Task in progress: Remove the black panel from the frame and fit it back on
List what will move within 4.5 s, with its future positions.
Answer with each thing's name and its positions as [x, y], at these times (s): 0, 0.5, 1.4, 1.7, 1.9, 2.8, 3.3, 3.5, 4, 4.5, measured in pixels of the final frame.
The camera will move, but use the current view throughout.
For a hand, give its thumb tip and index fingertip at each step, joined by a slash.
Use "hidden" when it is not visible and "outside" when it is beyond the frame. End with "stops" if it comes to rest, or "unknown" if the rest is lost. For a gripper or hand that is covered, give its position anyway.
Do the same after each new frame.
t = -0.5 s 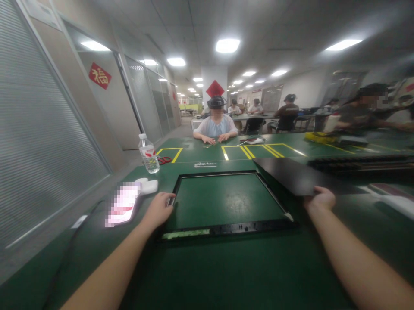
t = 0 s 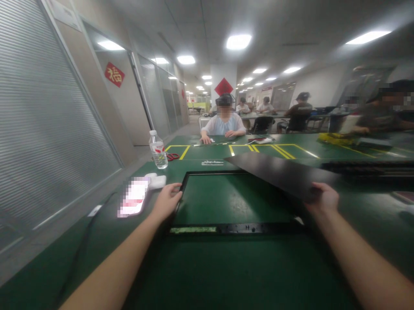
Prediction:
black flat panel: hidden [240, 189] [224, 187] [225, 188] [226, 189] [227, 192] stops
left hand: [182, 192]/[182, 187] [178, 186]/[185, 182] [173, 186]/[177, 178] [178, 189]/[180, 180] [180, 190]/[182, 182] [185, 192]/[185, 186] [188, 194]/[187, 189] stops

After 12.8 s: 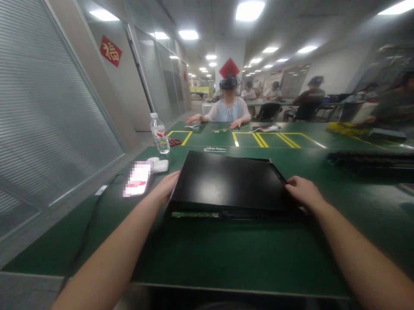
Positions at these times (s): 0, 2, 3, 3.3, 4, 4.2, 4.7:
black flat panel: [230, 179] [230, 181] [231, 176] [234, 171] [233, 175] stops
right hand: [287, 186]/[286, 185] [286, 187]/[286, 184] [282, 179]/[281, 178] [283, 176]/[287, 167] [282, 180]/[281, 172] stops

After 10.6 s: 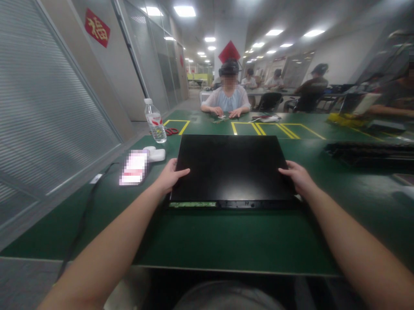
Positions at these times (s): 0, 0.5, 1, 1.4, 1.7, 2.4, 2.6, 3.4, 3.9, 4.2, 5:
right hand: [277, 170]/[279, 163] [277, 170]/[279, 163] [277, 170]/[279, 163] [277, 170]/[279, 163] [276, 169]/[279, 163] [278, 170]/[279, 163] [277, 170]/[279, 164] [277, 170]/[280, 163] [279, 170]/[278, 162] [281, 171]/[278, 163] [286, 169]/[289, 163]

